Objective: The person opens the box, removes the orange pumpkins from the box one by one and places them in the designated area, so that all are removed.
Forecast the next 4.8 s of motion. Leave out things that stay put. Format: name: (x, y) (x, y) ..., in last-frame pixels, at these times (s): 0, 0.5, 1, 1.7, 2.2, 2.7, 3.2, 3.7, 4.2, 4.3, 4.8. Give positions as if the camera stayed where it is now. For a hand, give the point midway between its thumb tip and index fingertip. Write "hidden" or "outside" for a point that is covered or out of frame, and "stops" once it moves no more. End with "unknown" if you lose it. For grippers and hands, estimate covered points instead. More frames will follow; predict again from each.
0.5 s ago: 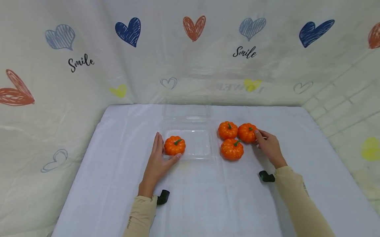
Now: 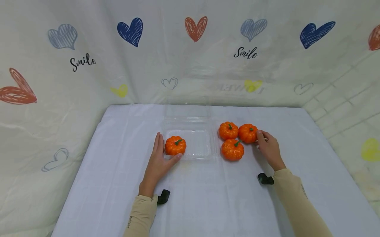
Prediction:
right hand: (264, 131) (266, 124) (257, 118) (224, 121) (204, 125) (190, 128) (182, 134) (180, 138) (179, 142) stops

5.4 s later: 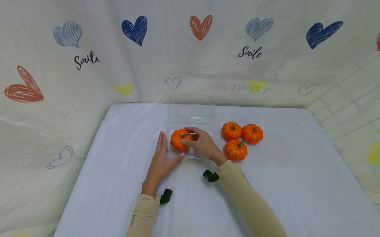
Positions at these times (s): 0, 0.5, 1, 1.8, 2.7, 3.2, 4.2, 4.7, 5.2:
small orange pumpkin with green stem: (181, 140) (182, 137) (187, 135) (206, 132) (228, 133) (236, 133) (256, 137) (263, 144) (263, 151)
right hand: (188, 135) (189, 133) (195, 131) (214, 129) (237, 129) (247, 130) (267, 133) (275, 140) (275, 147)

